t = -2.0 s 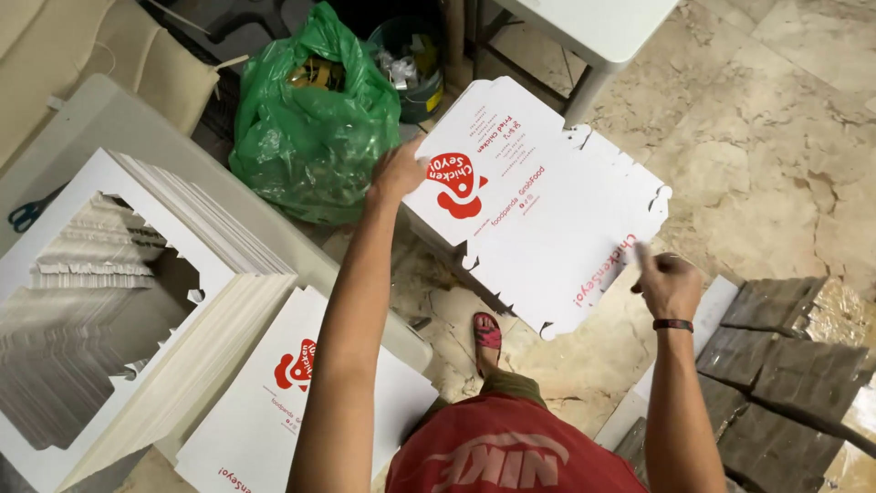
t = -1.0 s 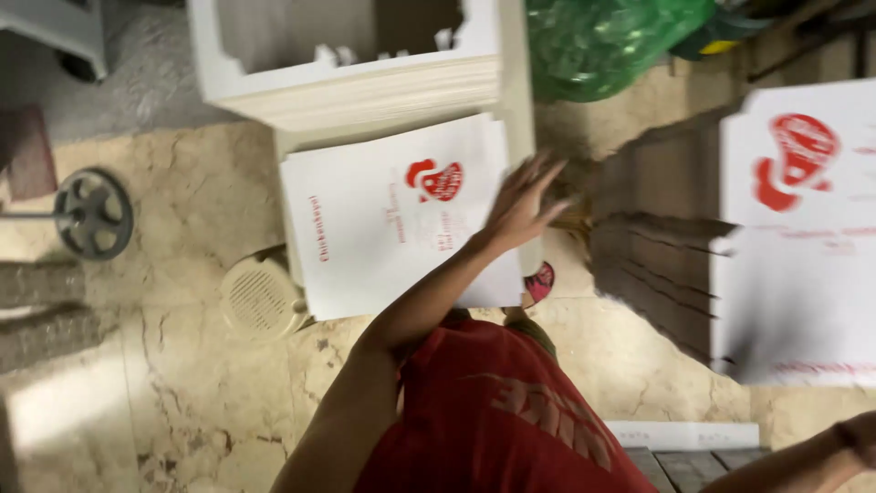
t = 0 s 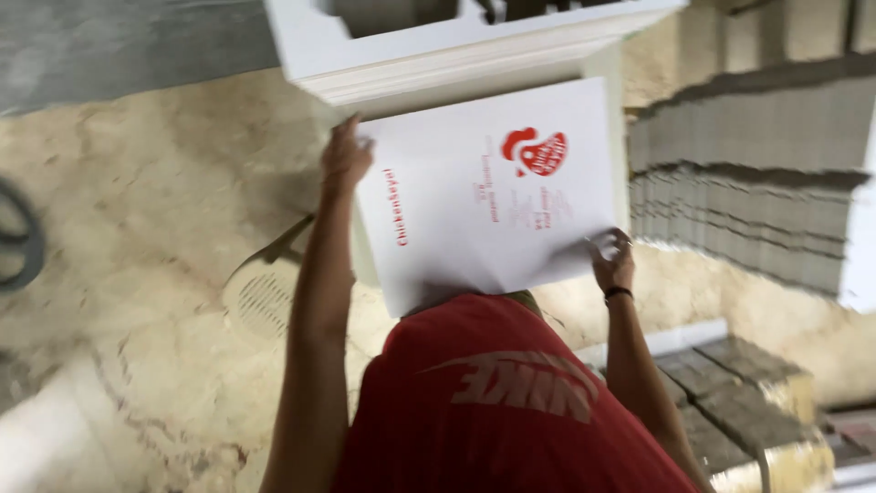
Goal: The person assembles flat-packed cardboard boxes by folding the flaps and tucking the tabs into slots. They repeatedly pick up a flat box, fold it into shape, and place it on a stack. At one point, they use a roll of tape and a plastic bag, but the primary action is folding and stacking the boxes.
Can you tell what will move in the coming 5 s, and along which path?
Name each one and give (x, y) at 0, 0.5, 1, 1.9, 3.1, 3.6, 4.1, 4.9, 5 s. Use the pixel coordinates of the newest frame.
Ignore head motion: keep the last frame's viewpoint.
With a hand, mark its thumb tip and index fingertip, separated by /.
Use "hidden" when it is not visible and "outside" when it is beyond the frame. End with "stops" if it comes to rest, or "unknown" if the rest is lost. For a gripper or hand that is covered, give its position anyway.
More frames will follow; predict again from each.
bunch of white printed cardboard sheets: (490, 194) (481, 189) (483, 189) (486, 190) (477, 189) (492, 210) (485, 213) stops
left hand: (372, 138)/(358, 114) (366, 138)/(357, 130) (371, 142)/(359, 132) (372, 140)/(357, 130) (363, 259)/(366, 245) (413, 309)/(387, 276) (396, 316)/(371, 289) (346, 169)/(350, 155) (348, 173)/(346, 159)
right hand: (586, 242)/(613, 228) (595, 241)/(611, 230) (589, 240)/(608, 230) (591, 243)/(608, 232) (592, 238)/(609, 230) (600, 259)/(608, 261) (588, 261)/(582, 265) (592, 271)/(585, 277) (593, 270)/(588, 276)

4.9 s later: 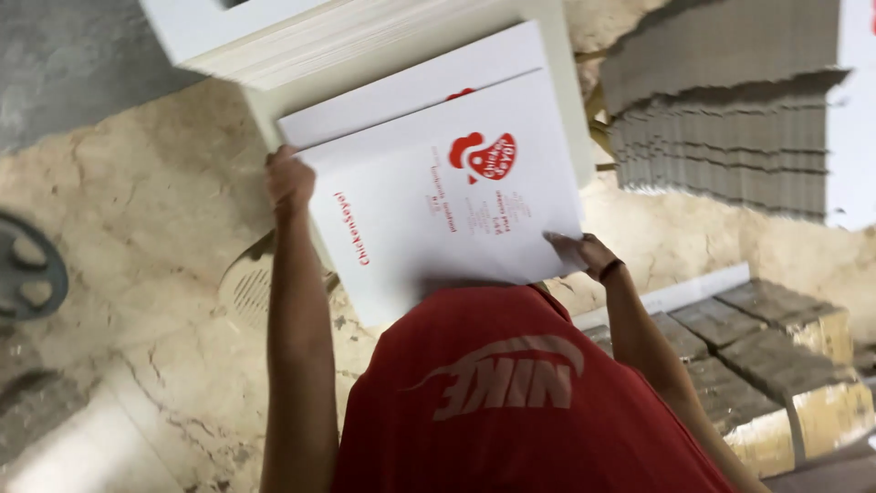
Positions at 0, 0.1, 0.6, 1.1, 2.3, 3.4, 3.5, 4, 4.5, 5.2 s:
bunch of white printed cardboard sheets: (438, 196) (440, 192) (422, 180) (426, 183) (437, 194) (428, 195) (426, 190) (434, 191) (428, 186) (437, 186)
bunch of white cardboard offcut frames: hidden hidden (540, 192) (550, 193) (546, 158) (554, 205) (554, 202) (505, 210) (548, 231) (554, 222)
left hand: (297, 163)/(300, 148) (296, 167)/(294, 152) (524, 202)/(496, 143) (510, 209)/(511, 136) (490, 190)/(491, 134) (443, 262)/(477, 214) (445, 264)/(479, 212) (448, 232)/(483, 201) (454, 247)/(487, 197) (440, 242)/(478, 204)
right hand: (551, 232)/(550, 239) (551, 231)/(552, 238) (535, 237)/(549, 252) (547, 148)/(545, 160) (506, 90)/(506, 90) (536, 251)/(529, 262) (524, 252)/(516, 260) (485, 268)/(487, 261) (514, 268)/(508, 260) (469, 264)/(475, 293)

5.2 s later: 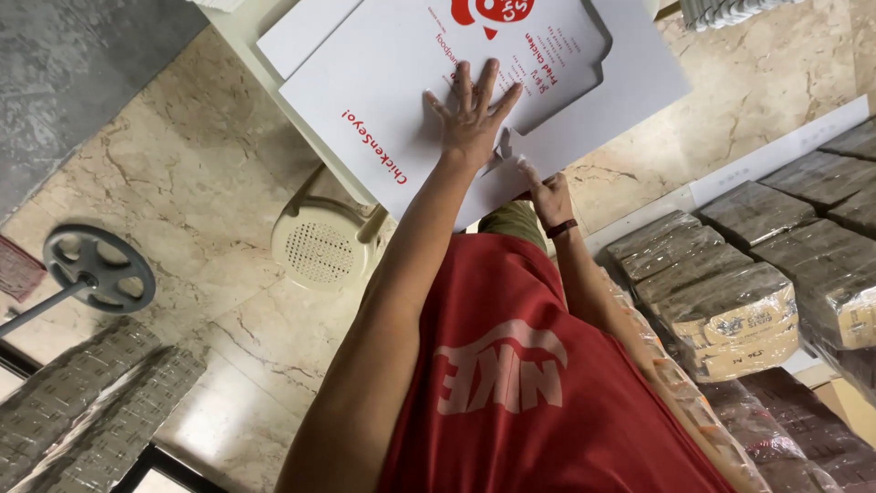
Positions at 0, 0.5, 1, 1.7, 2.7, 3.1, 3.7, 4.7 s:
bunch of white printed cardboard sheets: (465, 75) (465, 92) (460, 93) (463, 92) (465, 98) (464, 105) (457, 116) (477, 89)
bunch of white cardboard offcut frames: (623, 82) (612, 101) (615, 97) (616, 101) (621, 122) (603, 114) (573, 139) (581, 129)
left hand: (482, 145)/(519, 85) (486, 153)/(518, 89) (438, 171)/(480, 114) (441, 168)/(482, 113) (428, 175)/(477, 126) (446, 182)/(460, 133) (404, 182)/(447, 132) (418, 140)/(416, 80)
right hand: (520, 163)/(533, 196) (517, 166)/(515, 183) (490, 183)/(507, 213) (497, 170)/(501, 165) (478, 196)/(484, 185) (504, 179)/(496, 179) (444, 221)/(442, 211) (420, 219)/(419, 212)

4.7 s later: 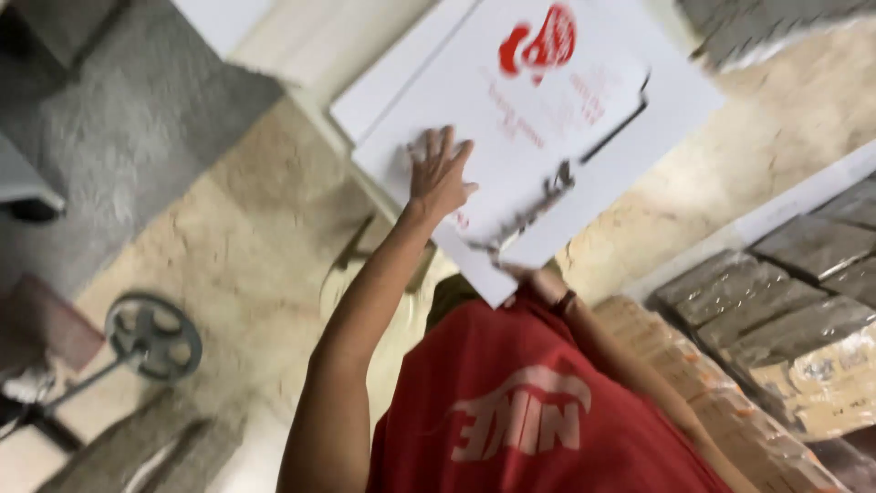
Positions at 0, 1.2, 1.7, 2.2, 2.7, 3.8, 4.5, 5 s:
bunch of white printed cardboard sheets: (527, 130) (494, 144) (496, 134) (504, 116) (493, 115) (504, 121) (502, 117) (504, 113)
bunch of white cardboard offcut frames: (637, 153) (495, 50) (484, 46) (473, 34) (451, 43) (467, 36) (465, 38) (453, 46)
left hand: (470, 183)/(467, 130) (523, 240)/(532, 234) (479, 254)/(481, 250) (560, 232)/(547, 246) (625, 68)/(606, 34) (633, 106)/(616, 63) (637, 108)/(613, 38) (623, 99)/(604, 29)
right hand: (483, 250)/(478, 246) (627, 55)/outside (638, 105)/(648, 105) (602, 24)/(625, 12) (589, 32)/(614, 18) (622, 66)/(659, 59) (656, 90)/(662, 86) (654, 72)/(664, 77)

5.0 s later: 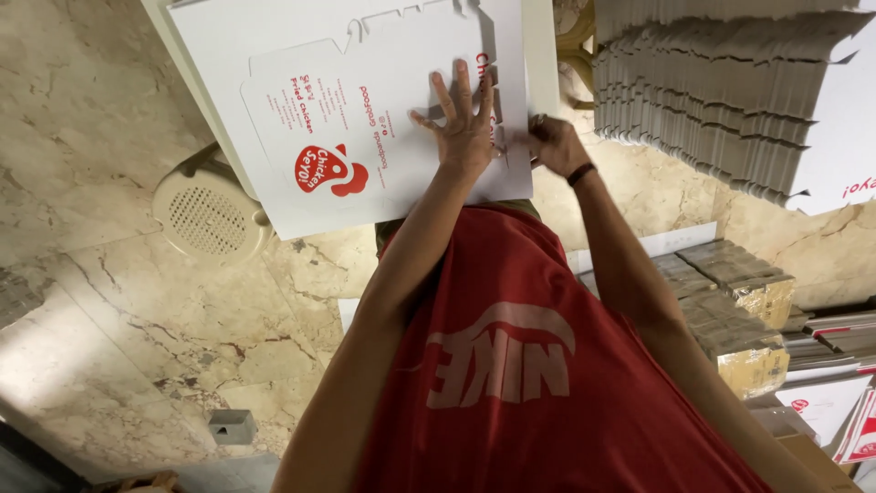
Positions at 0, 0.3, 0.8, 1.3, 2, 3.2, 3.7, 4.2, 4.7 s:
bunch of white cardboard offcut frames: (335, 14) (334, 12) (330, 24) (311, 18) (304, 12) (264, 36) (260, 28) (262, 28) (245, 27)
left hand: (486, 146)/(488, 75) (495, 145)/(489, 75) (494, 168)/(490, 96) (502, 175)/(501, 92) (474, 163)/(498, 104) (424, 174)/(457, 128) (407, 180)/(436, 129) (406, 188)/(423, 131) (400, 184)/(424, 126)
right hand: (514, 137)/(522, 143) (496, 129)/(526, 148) (514, 177)/(517, 199) (509, 174)/(531, 202) (494, 181)/(498, 202) (456, 185)/(447, 209) (454, 184)/(438, 202) (423, 194)/(422, 205) (424, 194)/(426, 222)

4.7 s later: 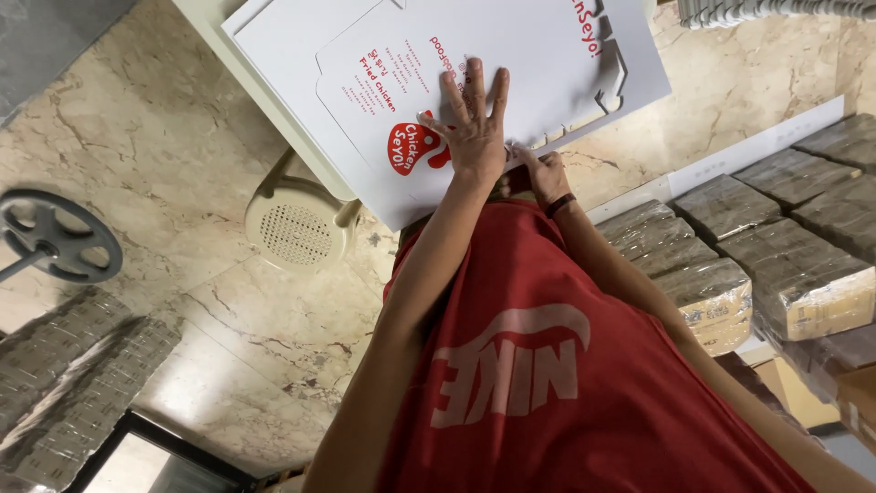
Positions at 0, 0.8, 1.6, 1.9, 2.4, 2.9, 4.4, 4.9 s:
bunch of white printed cardboard sheets: (452, 82) (446, 63) (459, 59) (464, 62) (447, 57) (456, 60) (401, 9) (401, 9)
bunch of white cardboard offcut frames: (304, 25) outside outside outside outside outside outside outside
left hand: (484, 148)/(503, 74) (484, 139)/(491, 88) (386, 162)/(328, 164) (381, 165)/(327, 168) (388, 169)/(337, 193) (383, 164)/(335, 173) outside outside
right hand: (513, 150)/(523, 180) (516, 158)/(511, 168) (586, 2)/outside outside outside outside outside outside

